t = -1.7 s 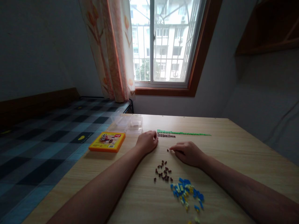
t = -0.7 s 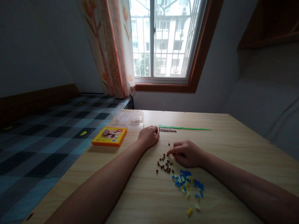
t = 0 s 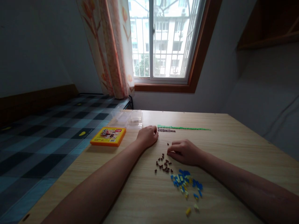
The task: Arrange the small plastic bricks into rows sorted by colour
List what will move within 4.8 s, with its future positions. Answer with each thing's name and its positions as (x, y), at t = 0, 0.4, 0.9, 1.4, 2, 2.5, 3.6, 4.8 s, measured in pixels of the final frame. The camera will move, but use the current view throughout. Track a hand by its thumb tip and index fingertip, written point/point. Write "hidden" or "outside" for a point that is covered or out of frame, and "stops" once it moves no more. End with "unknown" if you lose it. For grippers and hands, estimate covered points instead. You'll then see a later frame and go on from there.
small brown brick: (168, 154) (170, 148) hidden hidden (169, 148) stops
small brown brick: (167, 161) (167, 161) (167, 161) (170, 151) stops
small brown brick: (170, 164) (170, 164) (170, 164) (170, 164) (170, 163) (171, 149) stops
small brown brick: (171, 170) (171, 170) (171, 170) (171, 170) (171, 170) (171, 170) (172, 169) (173, 163)
right hand: (170, 154)/(169, 156) (173, 150)/(171, 150) (175, 160)/(167, 163) (178, 152)/(169, 153) (173, 164)/(173, 165) (173, 149)/(171, 151) (179, 169)/(174, 174) (180, 162)/(175, 167)

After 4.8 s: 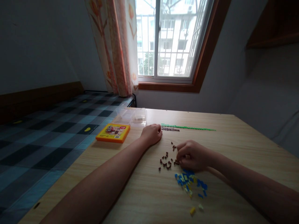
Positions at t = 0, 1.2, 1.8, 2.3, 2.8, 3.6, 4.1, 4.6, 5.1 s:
small brown brick: (176, 147) (176, 147) (176, 147) (176, 147) (176, 147) (176, 147) (177, 143) (177, 143) (182, 134)
small brown brick: (177, 162) (174, 155) (173, 150) (173, 150) (175, 147) stops
left hand: (161, 132)/(160, 132) (161, 131)/(160, 132) (161, 132)/(160, 132) (161, 131)/(160, 132) (161, 131)/(160, 132) (161, 131)/(160, 132) (161, 131)/(159, 132) (164, 132)/(163, 133) (170, 139)/(171, 139)
right hand: (184, 161)/(179, 165) (175, 157)/(176, 160) (173, 165)/(166, 163) (176, 151)/(167, 150) (181, 146)/(176, 152) (184, 139)/(177, 140) (184, 142)/(177, 145) (184, 142)/(176, 145) (187, 135)/(181, 135)

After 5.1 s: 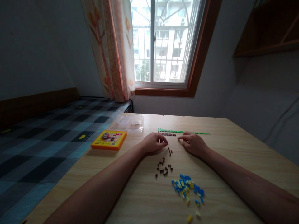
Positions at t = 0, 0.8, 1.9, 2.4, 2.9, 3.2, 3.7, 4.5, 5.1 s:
right hand: (184, 140)/(178, 140) (183, 137)/(177, 135) (183, 136)/(176, 133) (184, 136)/(177, 133) (175, 152)/(171, 153) (175, 151)/(172, 153) (175, 151)/(172, 151) (177, 151)/(174, 153) (176, 150)/(176, 154)

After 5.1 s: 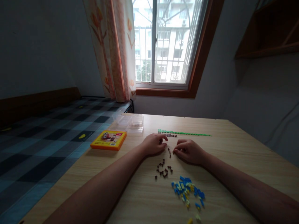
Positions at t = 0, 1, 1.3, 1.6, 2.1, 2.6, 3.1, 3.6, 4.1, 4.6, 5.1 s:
small brown brick: (174, 152) (180, 141) (179, 140) (179, 140) (179, 140) (179, 140) (179, 137) stops
right hand: (176, 151)/(177, 155) (182, 142)/(181, 143) (184, 139)/(181, 140) (183, 140)/(180, 141) (182, 140)/(179, 140) (181, 141)/(179, 141) (181, 137)/(179, 139) (180, 136)/(178, 138) (180, 136)/(178, 137) (180, 136)/(178, 137) (176, 151)/(171, 152)

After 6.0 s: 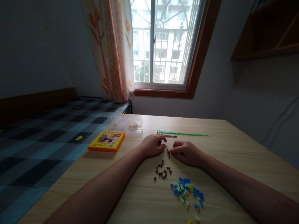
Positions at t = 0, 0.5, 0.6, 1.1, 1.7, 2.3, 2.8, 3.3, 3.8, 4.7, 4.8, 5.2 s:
small brown brick: (169, 153) (172, 152) (172, 152) (173, 152) (173, 151) (178, 139) (178, 137) stops
small brown brick: (169, 157) (169, 157) (169, 157) (169, 157) (169, 157) (169, 157) (169, 157) (169, 157) (169, 157) (170, 157) (170, 156) (174, 150)
right hand: (173, 154)/(168, 155) (175, 152)/(172, 154) (175, 154)/(172, 156) (179, 148)/(174, 149) (176, 153)/(175, 154) (181, 140)/(178, 140) (180, 138)/(177, 138) (182, 138)/(177, 137) (181, 138)/(177, 137) (174, 157)/(170, 159) (174, 157)/(170, 159) (176, 151)/(174, 153)

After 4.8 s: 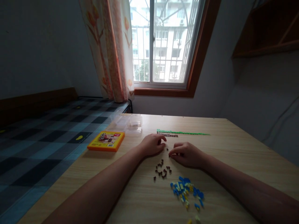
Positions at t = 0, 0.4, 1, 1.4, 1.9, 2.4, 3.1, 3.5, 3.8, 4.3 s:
small brown brick: (170, 156) (174, 149) (181, 141) (181, 140) (181, 140) (180, 137) (179, 136) (179, 136) (179, 136) hidden
right hand: (174, 156)/(170, 158) (175, 151)/(174, 152) (184, 138)/(181, 136) (184, 140)/(181, 142) (183, 141)/(181, 143) (183, 138)/(179, 137) (183, 137)/(178, 135) (183, 137)/(178, 135) (182, 137)/(178, 135) (180, 141)/(175, 140)

